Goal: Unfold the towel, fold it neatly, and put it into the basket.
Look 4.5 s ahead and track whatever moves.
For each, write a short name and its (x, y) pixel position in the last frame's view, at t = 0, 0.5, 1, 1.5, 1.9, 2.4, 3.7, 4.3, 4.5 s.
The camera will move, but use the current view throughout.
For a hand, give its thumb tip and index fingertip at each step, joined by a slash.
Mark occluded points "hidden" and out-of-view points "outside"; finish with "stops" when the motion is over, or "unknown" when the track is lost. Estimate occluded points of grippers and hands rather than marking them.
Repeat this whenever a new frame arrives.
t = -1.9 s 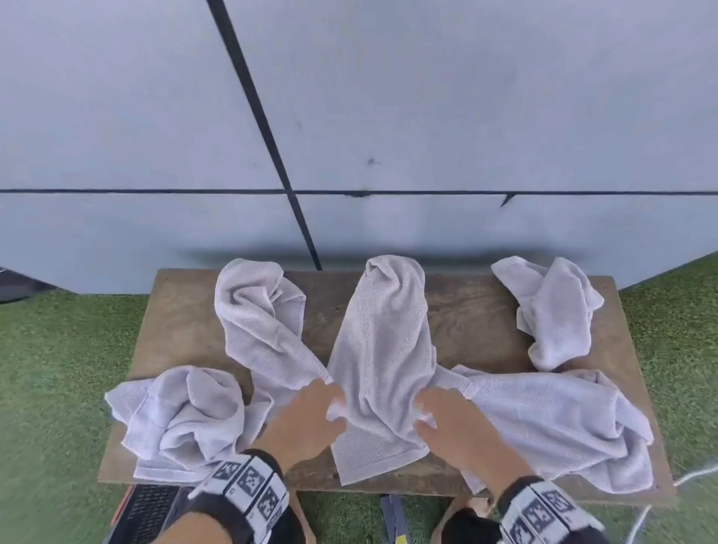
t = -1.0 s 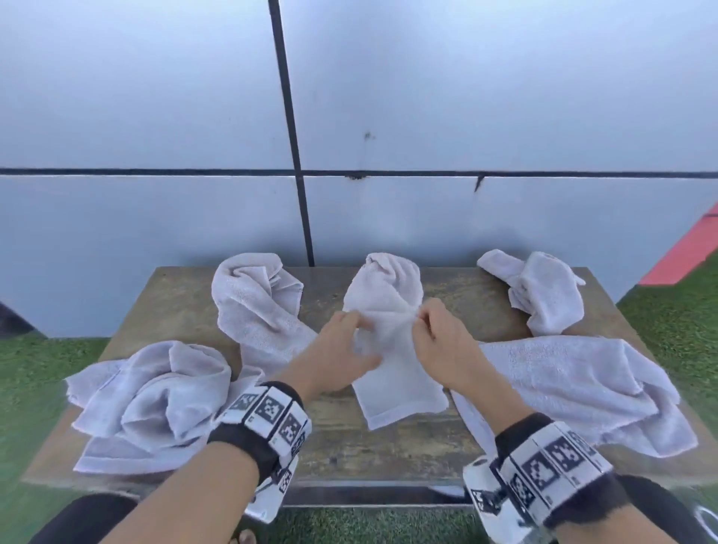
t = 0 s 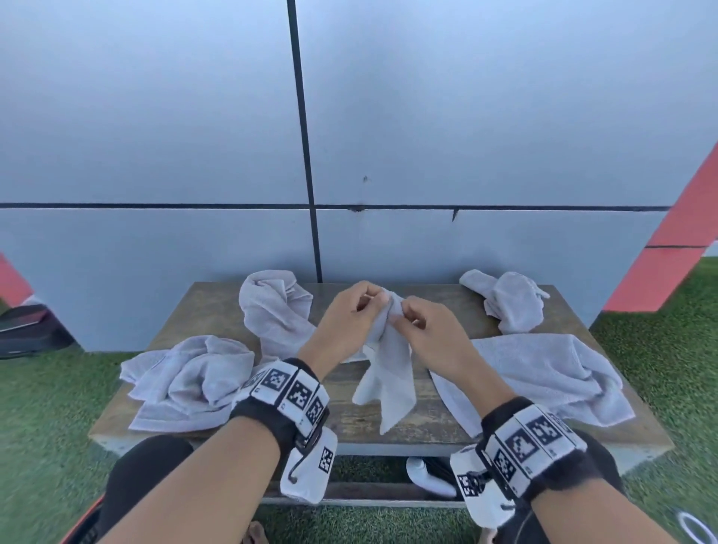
light grey towel with checkered stripe: (387, 357) (403, 339) (391, 391) (410, 388) (432, 368) (432, 357) (432, 374) (432, 409) (431, 410)
left hand: (385, 296)/(387, 304) (378, 309)/(358, 333) (392, 312)/(384, 321) (400, 298)/(396, 309) (372, 299)/(351, 308) (373, 289)/(356, 299) (389, 299)/(380, 313) (392, 367)/(376, 373) (405, 394)/(401, 396)
right hand: (394, 317)/(409, 333) (434, 289)/(436, 301) (400, 322)/(419, 334) (403, 310)/(408, 308) (473, 282)/(463, 279) (463, 279)/(459, 278) (438, 287)/(436, 291) (462, 383)/(465, 398) (451, 381)/(467, 384)

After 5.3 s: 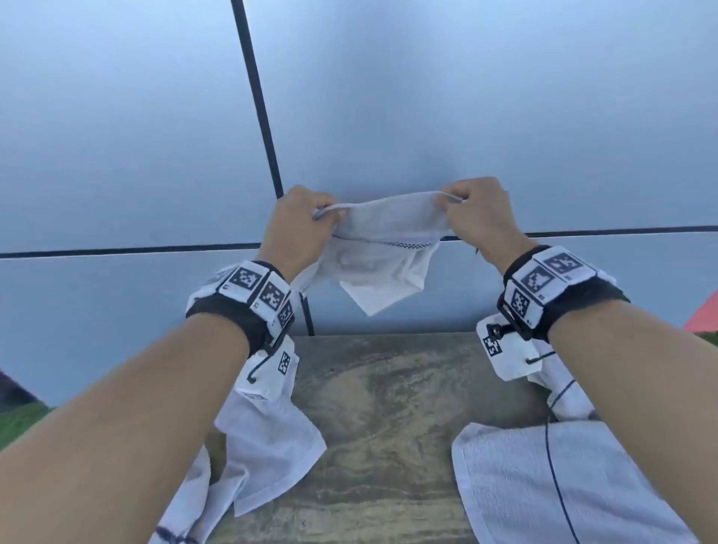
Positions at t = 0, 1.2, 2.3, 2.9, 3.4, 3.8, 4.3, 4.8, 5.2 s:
light grey towel with checkered stripe: (379, 245) (381, 327) outside (387, 471) (385, 434) (385, 435) (387, 434) (384, 425) (383, 456)
left hand: (335, 211)/(327, 229) (272, 317)/(282, 323) (249, 532)/(262, 539) (281, 385)/(284, 389) (300, 350)/(304, 353) (311, 348)/(304, 354) (322, 364)/(313, 365) (304, 343)/(301, 345) (274, 394)/(278, 386)
right hand: (439, 196)/(452, 214) (486, 311)/(488, 314) outside (490, 372)/(496, 386) (453, 341)/(455, 350) (442, 348)/(444, 350) (439, 355)/(441, 362) (463, 340)/(458, 343) (480, 379)/(479, 381)

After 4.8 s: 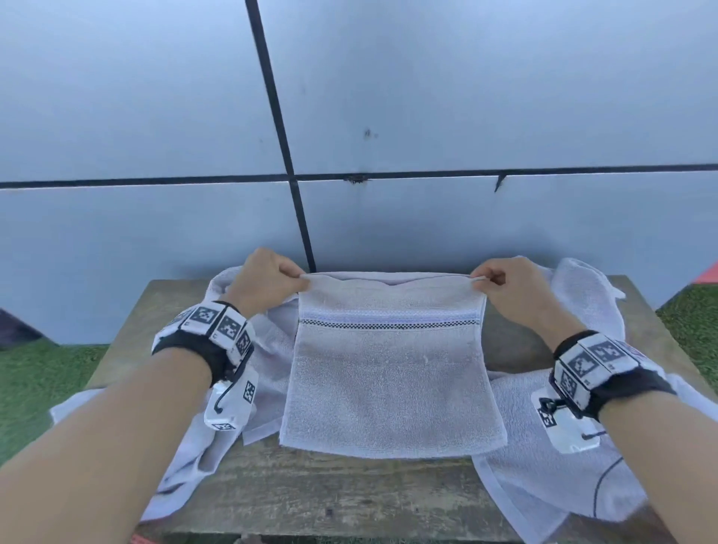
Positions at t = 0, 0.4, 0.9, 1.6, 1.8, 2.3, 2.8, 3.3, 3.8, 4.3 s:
light grey towel with checkered stripe: (390, 366) (390, 395) (394, 428) (394, 431) (391, 423) (391, 424) (392, 423) (401, 415) (404, 384) (416, 255)
left hand: (308, 284)/(305, 286) (279, 334)/(282, 326) (270, 398)/(268, 413) (274, 417)/(260, 437) (284, 453)/(258, 476) (301, 469)/(297, 465) (290, 459)/(290, 466) (280, 366)/(277, 373) (277, 287)/(293, 265) (255, 169)/(256, 175)
right hand: (476, 284)/(471, 286) (495, 322)/(493, 325) (499, 382)/(488, 380) (524, 379)/(512, 383) (503, 426)/(494, 435) (490, 436)/(490, 441) (500, 426)/(499, 438) (544, 349)/(538, 355) (560, 287)/(550, 278) (621, 155)/(607, 160)

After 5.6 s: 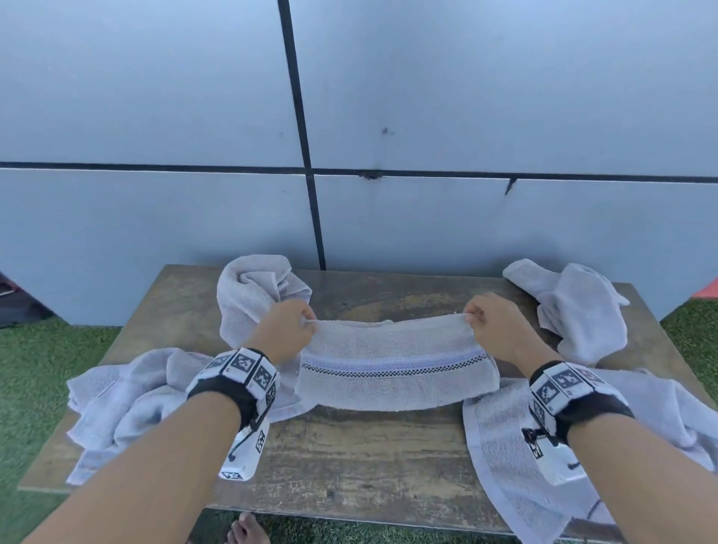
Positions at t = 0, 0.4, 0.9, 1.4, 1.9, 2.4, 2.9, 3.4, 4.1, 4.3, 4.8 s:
light grey towel with checkered stripe: (395, 362) (393, 357) (406, 304) (419, 287) (406, 344) stops
left hand: (312, 321)/(312, 325) (313, 323)/(313, 325) (313, 274)/(313, 271) (319, 245)/(325, 247) (317, 372)/(315, 366) (315, 355)/(302, 370) (307, 375)/(291, 386) (387, 336)/(387, 308) (396, 341)/(386, 307) (392, 338)/(379, 304) (354, 327)/(333, 301)
right hand: (468, 316)/(468, 323) (470, 317)/(471, 324) (505, 278)/(502, 275) (534, 260)/(527, 261) (523, 375)/(523, 381) (501, 363)/(509, 379) (507, 378)/(517, 393) (420, 340)/(424, 317) (411, 340)/(415, 311) (423, 336)/(430, 308) (452, 329)/(463, 306)

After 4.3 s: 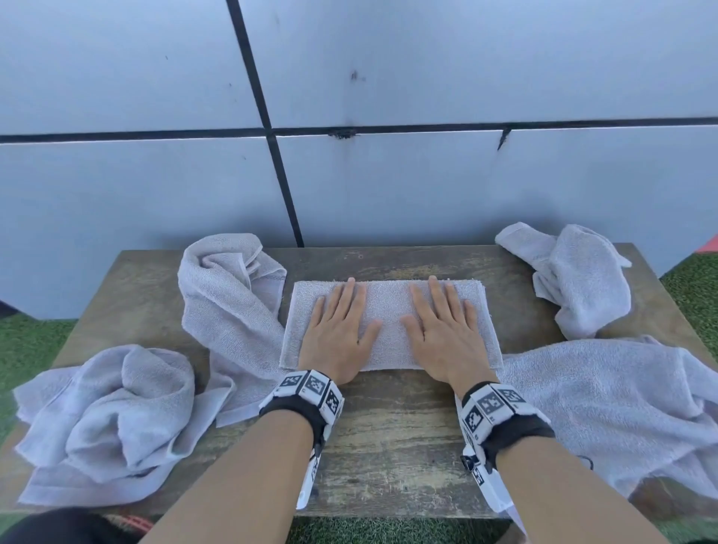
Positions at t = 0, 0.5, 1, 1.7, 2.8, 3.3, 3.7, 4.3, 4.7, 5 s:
light grey towel with checkered stripe: (388, 324) (388, 325) (389, 327) (391, 362) (354, 485) (368, 464) (371, 455) (371, 457) (382, 450) (383, 451)
left hand: (376, 319)/(360, 282) (334, 309)/(310, 281) (328, 306)/(309, 293) (338, 409)/(347, 394) (317, 450)/(300, 476) (332, 410)/(321, 429) (330, 398)/(322, 403) (370, 456)/(369, 402) (349, 416)/(325, 433) (368, 425)/(371, 394)
right hand: (410, 314)/(417, 283) (441, 306)/(453, 279) (414, 353)/(426, 367) (367, 474)/(375, 402) (390, 490)/(408, 496) (411, 448)/(427, 478) (412, 432)/(421, 452) (411, 435)/(425, 456) (447, 437)/(458, 438) (407, 439)/(399, 402)

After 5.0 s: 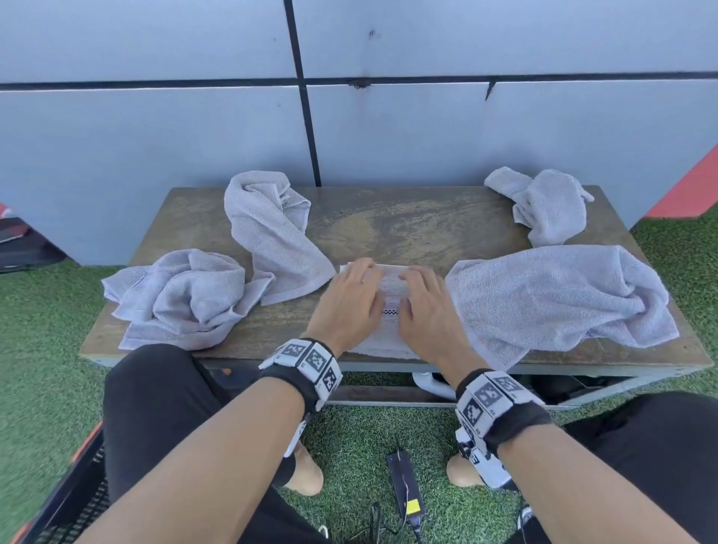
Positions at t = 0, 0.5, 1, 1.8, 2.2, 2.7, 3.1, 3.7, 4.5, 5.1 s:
light grey towel with checkered stripe: (389, 311) (381, 308) (381, 310) (363, 315) (267, 300) outside outside outside (66, 542) outside
left hand: (379, 290)/(381, 273) (378, 304)/(366, 273) (365, 308)/(338, 303) (352, 275)/(352, 289) (234, 238)/(239, 252) outside outside outside (72, 526)/(74, 520) (86, 329)/(97, 317)
right hand: (408, 299)/(402, 278) (388, 308)/(398, 276) (396, 320)/(429, 286) (383, 294)/(379, 275) (309, 262)/(303, 234) outside outside (110, 540)/(117, 529) (67, 511)/(75, 517) (82, 281)/(99, 287)

